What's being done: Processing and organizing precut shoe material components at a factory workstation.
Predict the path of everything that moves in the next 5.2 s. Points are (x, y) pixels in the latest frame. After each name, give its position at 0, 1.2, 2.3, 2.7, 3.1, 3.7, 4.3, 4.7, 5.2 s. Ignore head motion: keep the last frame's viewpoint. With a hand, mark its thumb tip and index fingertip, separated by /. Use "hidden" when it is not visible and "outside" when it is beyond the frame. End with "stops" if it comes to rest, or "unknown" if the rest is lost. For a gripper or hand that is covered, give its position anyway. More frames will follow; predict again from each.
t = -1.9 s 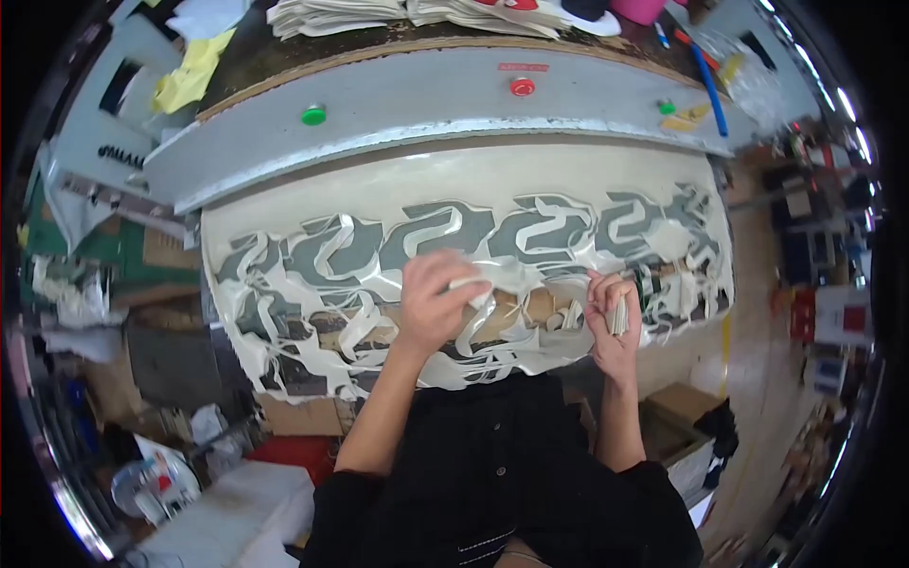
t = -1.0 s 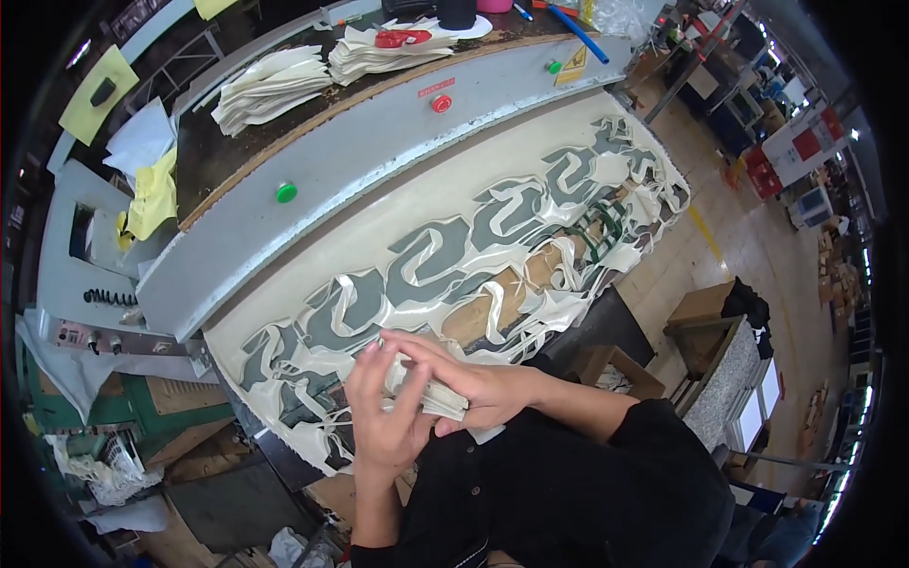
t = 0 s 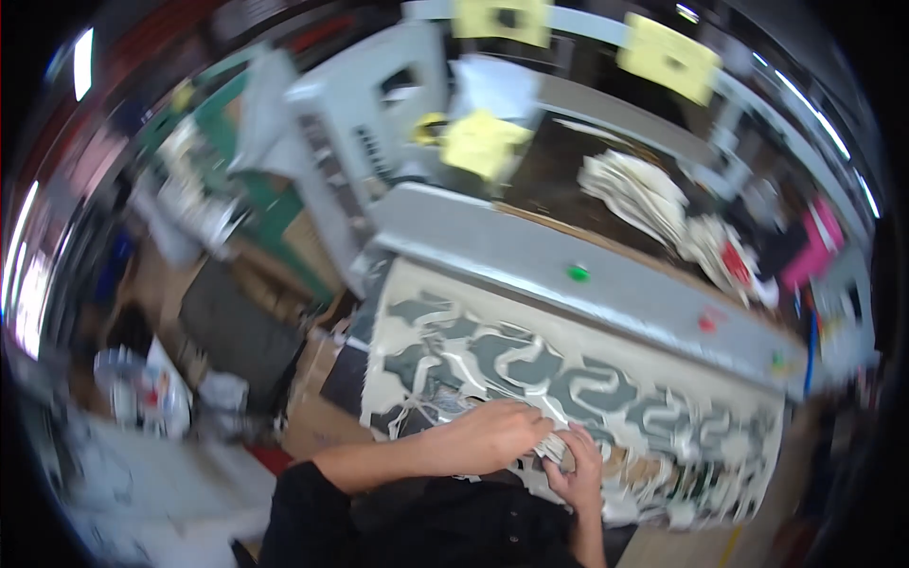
bundle of cream cut pieces: (551, 446) (755, 148) (643, 186) (644, 193) (633, 176) stops
left hand: (517, 449)/(539, 427) (723, 102)/(711, 108) (619, 178)/(620, 160) (613, 186)/(613, 161) (602, 190)/(606, 169) (580, 172)/(572, 133) (567, 161)/(555, 131) (563, 159)/(562, 164) (562, 161)/(562, 168)
right hand: (542, 456)/(553, 434) (590, 219)/(628, 175) (617, 246)/(650, 216) (600, 261)/(637, 229) (479, 349)/(500, 343) unknown

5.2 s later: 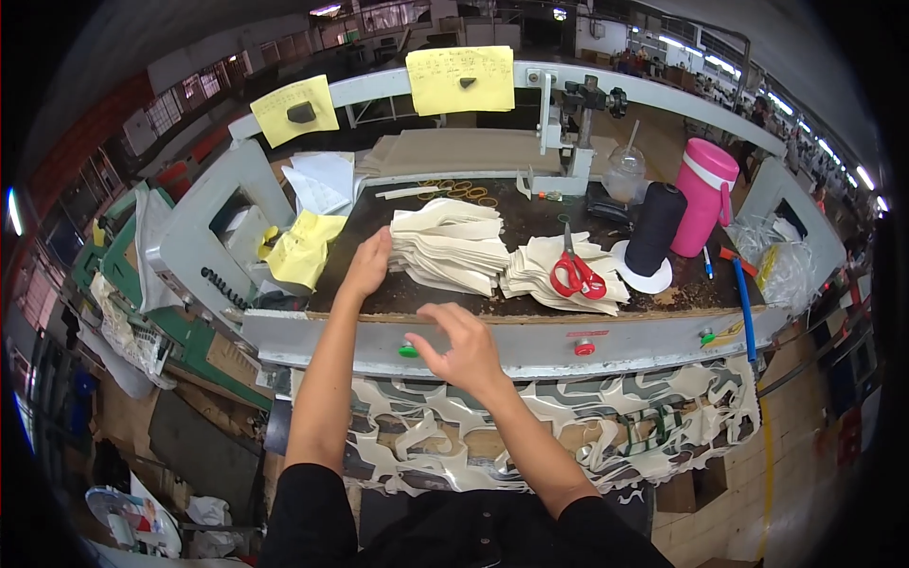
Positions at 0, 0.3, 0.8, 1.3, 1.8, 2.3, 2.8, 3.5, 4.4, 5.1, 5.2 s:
bundle of cream cut pieces: (447, 223) (447, 223) (429, 233) (427, 233) (448, 239) hidden hidden hidden hidden hidden hidden
stack of cream cut pieces: (447, 256) (447, 256) (419, 259) (414, 258) (439, 240) stops
green metal cutting die: (648, 429) (648, 429) (648, 429) (648, 429) (648, 429) (648, 429) (648, 429) (627, 463) (505, 408) stops
large cream sheet with cutouts: (533, 423) (533, 423) (533, 423) (533, 423) (533, 423) (522, 425) (535, 428) (522, 415) (497, 416) (539, 409) (525, 408)
grey sliding cutting board: (490, 443) (490, 443) (490, 443) (490, 443) (490, 443) (521, 413) (535, 432) (511, 450) (491, 457) stops
left hand: (387, 228)/(399, 230) (385, 239)/(395, 251) (350, 229)/(392, 228) (362, 232)/(391, 233) (387, 363)/(388, 362) (463, 452)/(445, 437) (458, 467)/(444, 461) (456, 488)/(447, 493) (426, 458)/(427, 466) (439, 353)/(433, 367) (416, 359)/(411, 374)
right hand: (415, 334)/(425, 314) (430, 308)/(443, 283) (423, 280)/(431, 246) (420, 268)/(435, 237) (465, 419)/(471, 387) (533, 465)/(547, 441) (540, 497)/(554, 468) (637, 484)/(642, 444) (548, 398)/(553, 396) (646, 372)/(649, 380) (628, 362)/(631, 372)

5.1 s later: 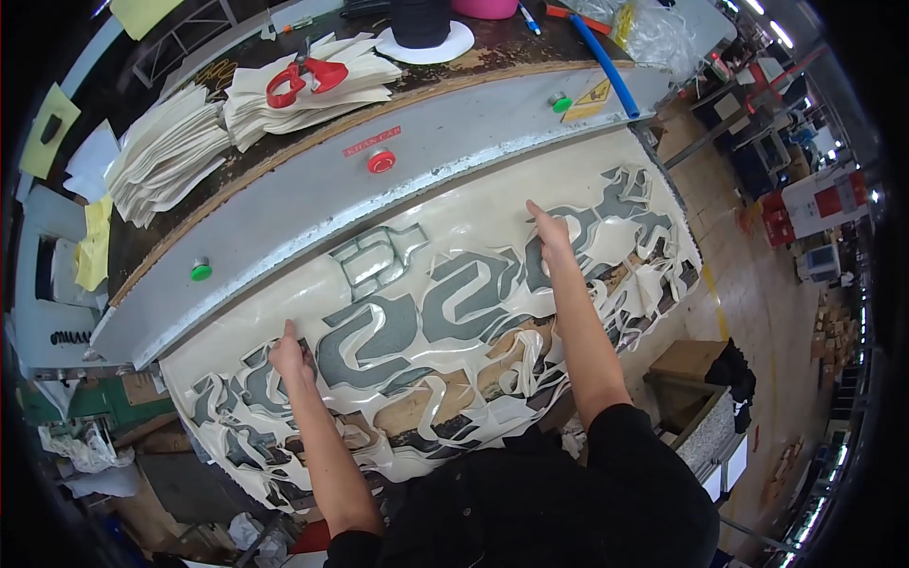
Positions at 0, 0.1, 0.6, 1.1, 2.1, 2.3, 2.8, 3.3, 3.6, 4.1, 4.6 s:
large cream sheet with cutouts: (433, 312) (417, 320) (403, 329) (400, 358) (361, 412) (420, 373) (491, 318) (527, 300) (528, 295) (507, 310) (496, 308)
left hand: (287, 318)/(291, 337) (272, 340)/(276, 359) (279, 346)/(279, 362) (296, 394)/(297, 412) (208, 553)/(225, 558) (284, 559)/(281, 566) (431, 513)/(435, 513) (482, 500)/(473, 500) (457, 462)/(442, 465) (506, 410)/(495, 417) (536, 335)/(519, 310)
right hand: (527, 202)/(539, 213) (499, 204)/(514, 216) (487, 234)/(506, 247) (504, 277)/(524, 292) (618, 341)/(617, 360) (606, 347)/(616, 361) (678, 268)/(671, 267) (710, 271)/(704, 278) (644, 288)/(650, 266) (625, 321)/(614, 307) (544, 331)/(533, 301)

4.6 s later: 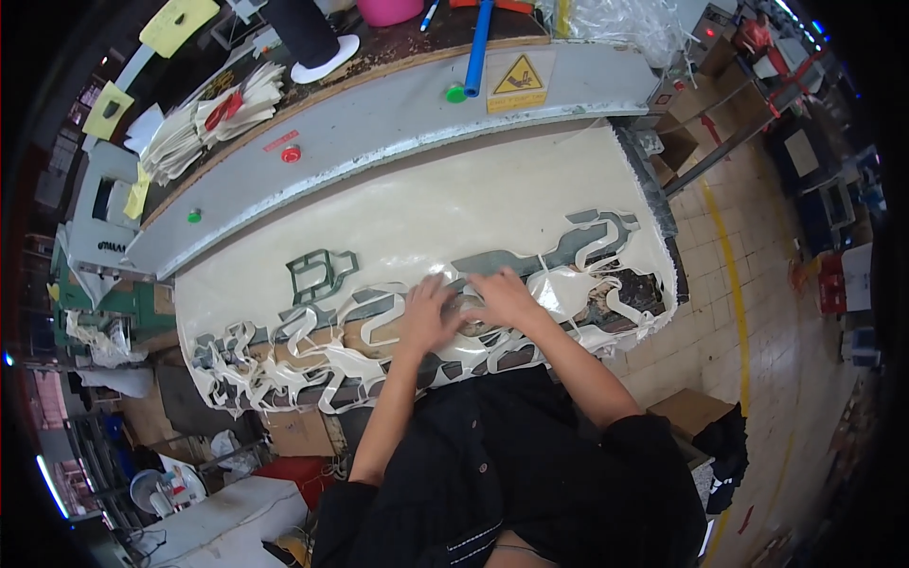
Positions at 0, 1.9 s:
left hand: (461, 315)/(451, 284) (350, 357)/(333, 345)
right hand: (466, 315)/(474, 279) (613, 242)/(624, 219)

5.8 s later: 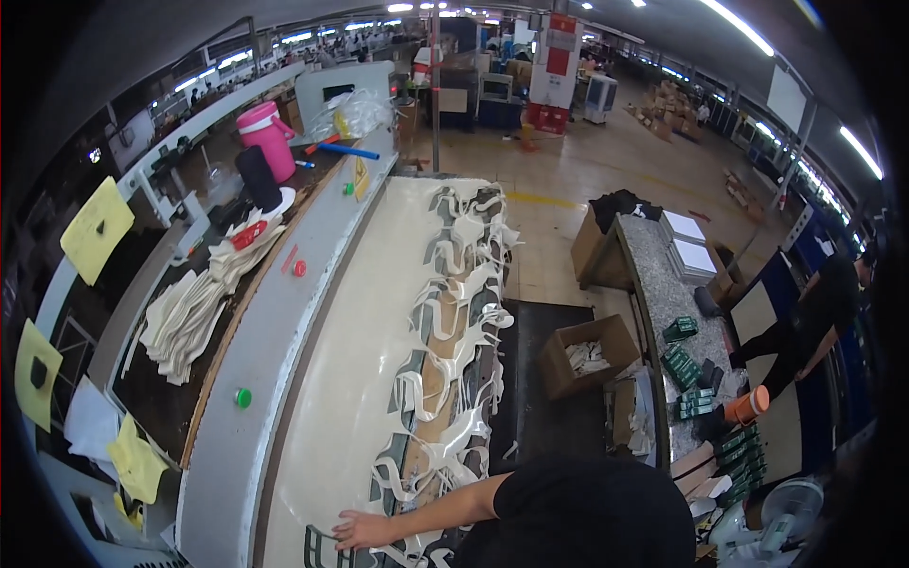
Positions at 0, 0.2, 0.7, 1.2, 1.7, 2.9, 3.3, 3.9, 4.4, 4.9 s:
green metal cutting die: (328, 550) (325, 537) (330, 559) outside outside outside outside outside outside outside
large cream sheet with cutouts: (398, 362) (398, 362) (398, 362) (398, 362) (398, 362) (398, 362) (398, 362) (398, 362) (398, 362) (403, 416)
grey sliding cutting board: (440, 376) (440, 376) (440, 376) (440, 376) (440, 376) (440, 376) (440, 376) (440, 376) (440, 376) (395, 505)
left hand: outside outside outside outside outside outside outside (364, 564)/outside (366, 565)/outside (440, 534)/(422, 533)
right hand: (359, 552)/(336, 547) (358, 549)/(336, 544) (358, 549)/(347, 550) (365, 533)/(346, 534) (370, 529)/(350, 531) (371, 524)/(352, 525) (372, 522)/(351, 522) (372, 529)/(352, 529) (367, 536)/(348, 533) (350, 515)/(331, 502)

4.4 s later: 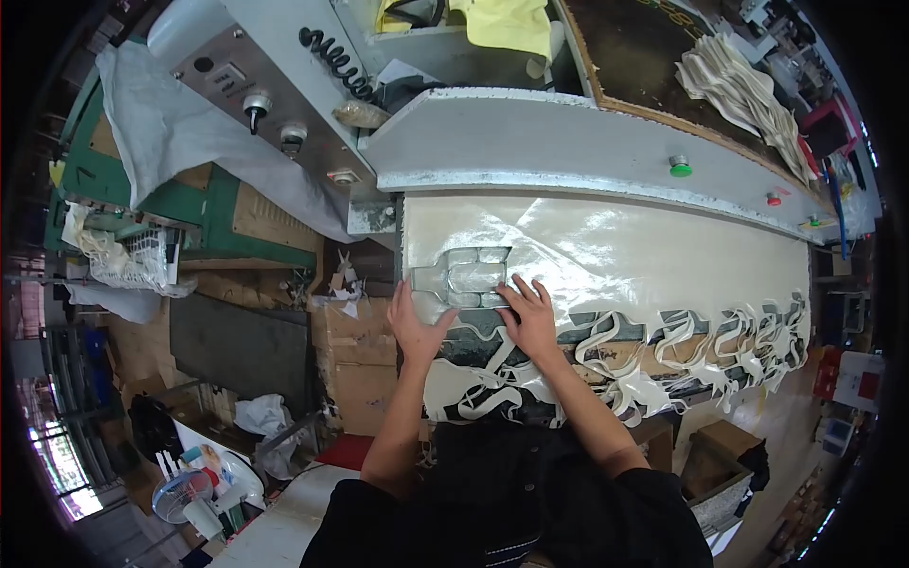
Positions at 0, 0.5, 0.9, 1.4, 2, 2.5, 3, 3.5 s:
green metal cutting die: (466, 277) (458, 338) (458, 338) hidden hidden (444, 296) (493, 290) (517, 301)
large cream sheet with cutouts: (604, 305) (621, 307) (635, 291) (638, 318) (632, 298) stops
grey sliding cutting board: (611, 355) (626, 350) (626, 310) (630, 311) (633, 308) (639, 350) stops
left hand: (456, 309)/(408, 278) (534, 397)/(531, 377) (549, 383)/(549, 364) (548, 372)/(548, 353) (546, 372)/(545, 359) (498, 278)/(466, 225) (496, 306)/(486, 245) (489, 318)/(483, 288)
right hand: (501, 308)/(500, 288) (542, 298)/(552, 270) (641, 203)/(643, 212) (563, 365)/(577, 351) (552, 376)/(582, 360) (538, 306)/(548, 269) (509, 309)/(507, 244) (503, 345)/(507, 309)

